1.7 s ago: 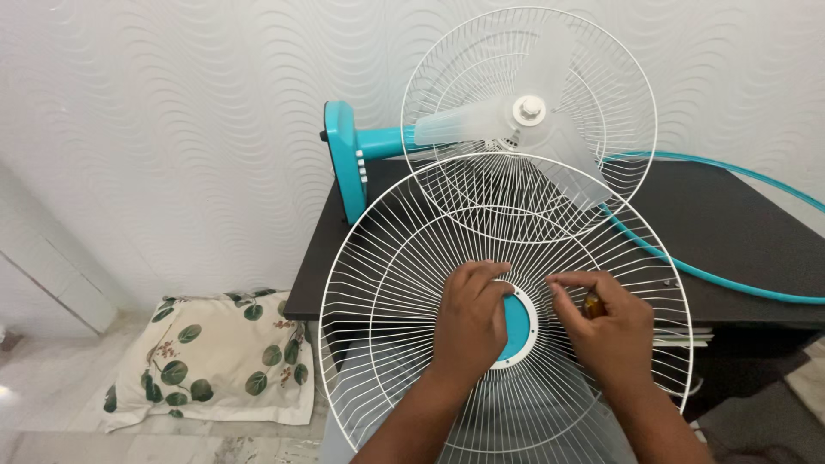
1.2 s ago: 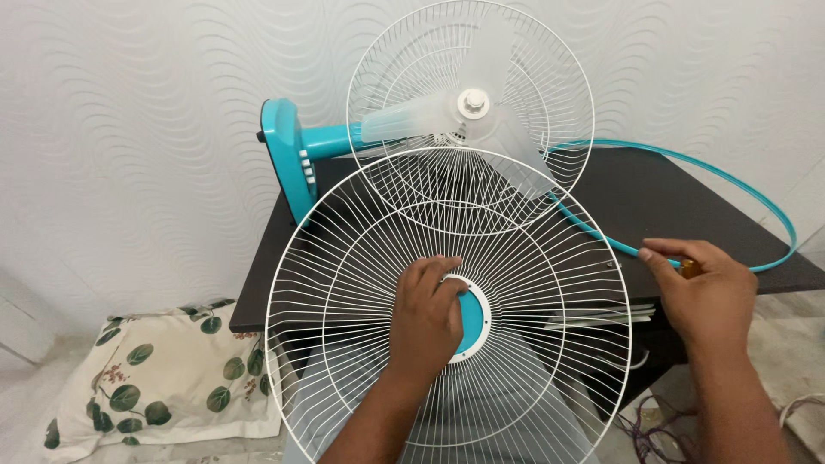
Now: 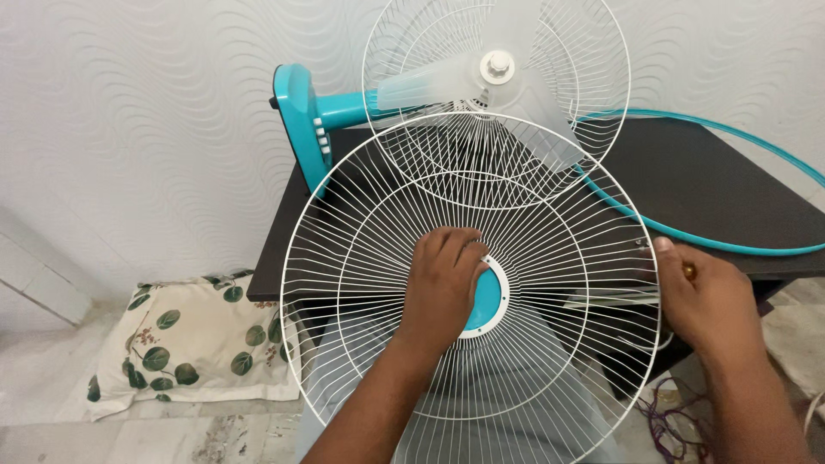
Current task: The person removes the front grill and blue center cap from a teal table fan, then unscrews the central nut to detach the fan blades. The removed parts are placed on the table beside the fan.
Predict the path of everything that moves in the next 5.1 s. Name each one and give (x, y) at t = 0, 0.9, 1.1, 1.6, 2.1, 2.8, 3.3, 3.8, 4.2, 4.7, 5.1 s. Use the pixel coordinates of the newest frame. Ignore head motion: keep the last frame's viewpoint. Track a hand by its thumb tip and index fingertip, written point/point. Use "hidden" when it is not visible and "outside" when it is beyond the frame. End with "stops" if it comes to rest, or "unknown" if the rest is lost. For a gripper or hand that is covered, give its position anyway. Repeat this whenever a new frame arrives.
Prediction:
white wire front grill: (472, 294) (460, 280) (458, 277) (456, 274) (470, 281) (471, 279) (462, 288) (469, 289) (449, 303) (743, 123) outside
round teal center cap: (480, 296) (460, 282) (457, 278) (456, 275) (471, 283) (566, 275) (727, 280) (466, 291) (446, 301) (553, 130) (538, 223)
yellow screwdriver: (690, 272) (657, 310) (649, 319) (648, 316) hidden hidden (677, 390) (701, 306) (786, 335) outside outside
left hand: (485, 267)/(486, 251) (452, 247)/(438, 225) (450, 246)/(437, 218) (439, 244)/(426, 218) (454, 248)/(441, 219) (437, 261)/(443, 222) (461, 265)/(450, 236) (438, 270)/(452, 269) (406, 280)/(426, 273) (484, 114)/(491, 69) (501, 238)/(509, 191)
right hand: (666, 248)/(664, 267) (692, 276)/(635, 285) (678, 269)/(614, 268) (678, 258)/(632, 263) (612, 270)/(570, 281) (717, 288)/(649, 291) outside/(676, 263) (645, 271)/(668, 278) (631, 310)/(604, 312) outside outside

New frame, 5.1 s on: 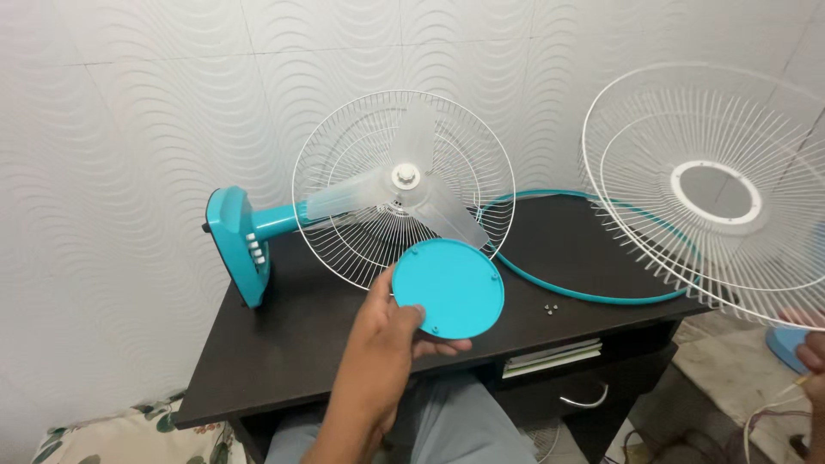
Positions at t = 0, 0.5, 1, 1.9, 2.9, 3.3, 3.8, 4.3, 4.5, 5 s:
white wire front grill: (715, 196) (606, 234) (599, 232) (576, 239) stops
round teal center cap: (447, 289) (449, 309) (427, 308) (357, 286) (366, 299) (366, 300) (370, 301) (376, 313) (375, 315) (382, 314)
yellow screwdriver: (793, 384) (688, 333) (603, 330) (394, 323) (412, 316) stops
small metal screws: (550, 309) (550, 309) (550, 309) (550, 309) (550, 309) (546, 300) (528, 305) (384, 324) (381, 330) (391, 328)
left hand: (418, 305)/(424, 265) (432, 325)/(419, 286) (413, 327)/(399, 296) (349, 306)/(350, 294) (355, 311)/(360, 304) (354, 311)/(361, 303) (360, 311)/(366, 299) (364, 308)/(378, 299) stops
right hand: (763, 279)/(748, 283) (709, 262)/(699, 278) (708, 253)/(740, 293) (409, 325)/(402, 308) (559, 301)/(556, 281) (554, 302)/(546, 295) (535, 308)/(530, 298) (405, 326)/(397, 321) (405, 334)/(397, 327) (431, 291)/(432, 289)

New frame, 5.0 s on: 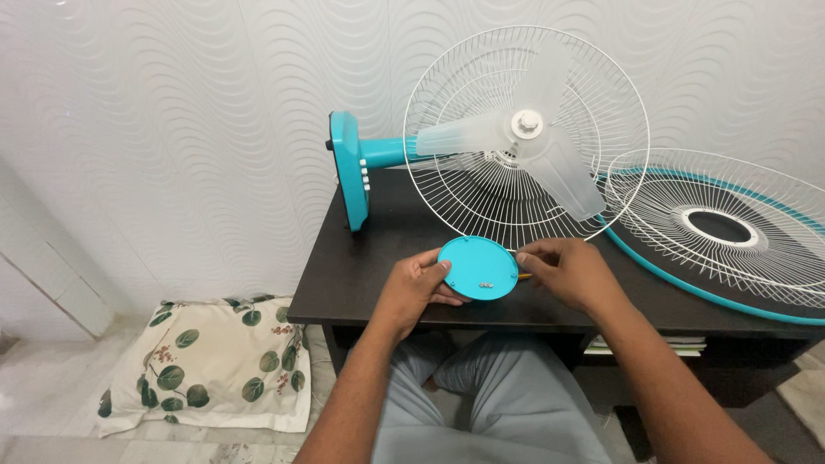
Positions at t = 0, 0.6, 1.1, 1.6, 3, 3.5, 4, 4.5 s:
round teal center cap: (478, 268) (488, 266) (609, 220) (736, 210) (698, 260) stops
yellow screwdriver: (525, 276) (525, 276) (525, 276) (525, 276) (486, 297) (489, 306) (578, 299) (583, 281)
small metal screws: (486, 285) (498, 282) (620, 240) (744, 226) hidden hidden hidden hidden
teal table fan with clear blades: (498, 142) (498, 142) (498, 142) (498, 142) (498, 142) (498, 142) (488, 159) (448, 170)
white plastic blade nut: (527, 122) (527, 122) (527, 122) (527, 122) (527, 122) (527, 122) (527, 122) (476, 145)
left hand: (450, 260)/(460, 252) (451, 254)/(463, 259) (446, 256)/(449, 249) (439, 261)/(440, 251) (438, 272)/(441, 264) (428, 244)/(408, 247) (437, 227)/(439, 227) (384, 232)/(386, 234)
right hand: (522, 257)/(522, 255) (526, 265)/(523, 259) (656, 226)/(653, 220) (783, 223)/(783, 225) (481, 300)/(481, 284) (481, 310)/(485, 296) (561, 295)/(572, 285) (579, 283)/(586, 278)

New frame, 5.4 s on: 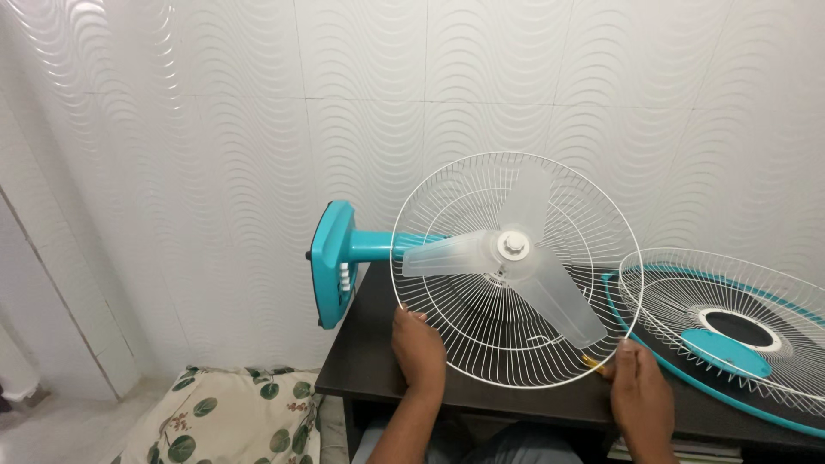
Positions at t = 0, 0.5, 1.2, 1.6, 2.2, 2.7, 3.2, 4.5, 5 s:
white plastic blade nut: (513, 244) (526, 251) (524, 257) (525, 255) (527, 257) (527, 262) (526, 260) (527, 256) (521, 254)
left hand: (415, 319)/(406, 304) (419, 319)/(414, 310) (417, 281)/(408, 284) (454, 296)/(415, 273) (465, 261)/(474, 278) (467, 270)/(485, 273) stops
right hand: (626, 341)/(618, 349) (631, 367)/(643, 362) (642, 366)/(682, 361) (543, 260)/(543, 242) (522, 270)/(524, 249) (520, 274)/(522, 252) (519, 273)/(527, 251) (512, 261)/(542, 257) (511, 256)/(533, 245)

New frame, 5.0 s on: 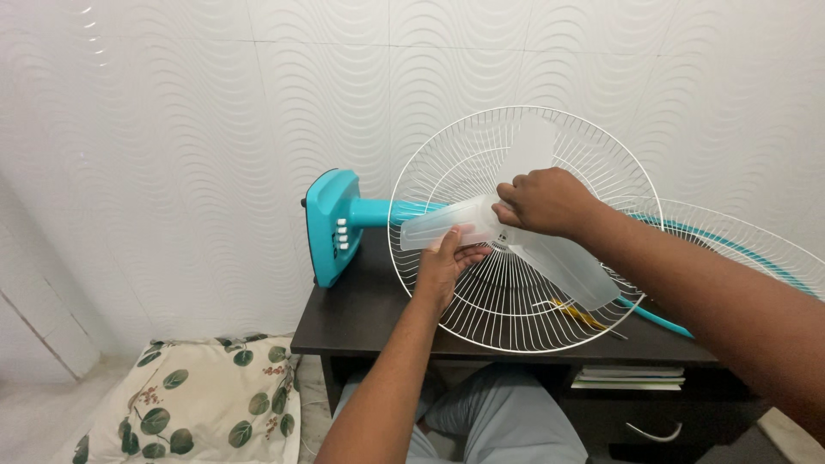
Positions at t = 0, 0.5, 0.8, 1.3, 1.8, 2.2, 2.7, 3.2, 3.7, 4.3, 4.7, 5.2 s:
right hand: (496, 208)/(516, 197) (498, 209)/(527, 205) (497, 199)/(525, 218) (497, 219)/(525, 212) (500, 217)/(511, 192) (499, 223)/(503, 205) (501, 227)/(502, 204) (499, 224)/(509, 204) (495, 226)/(516, 205) (493, 223)/(513, 204) (489, 244)/(506, 199) (495, 234)/(524, 206)

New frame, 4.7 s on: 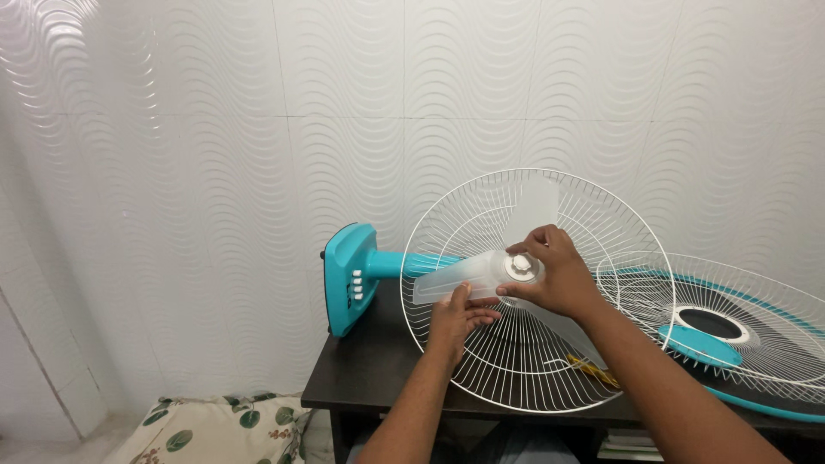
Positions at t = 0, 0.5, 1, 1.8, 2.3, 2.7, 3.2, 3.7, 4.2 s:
right hand: (498, 297)/(514, 253) (504, 286)/(533, 260) (505, 294)/(532, 255) (498, 304)/(524, 256) (500, 302)/(528, 249) (500, 304)/(522, 254) (500, 300)/(531, 253) (502, 298)/(519, 250) (516, 276)/(521, 256)

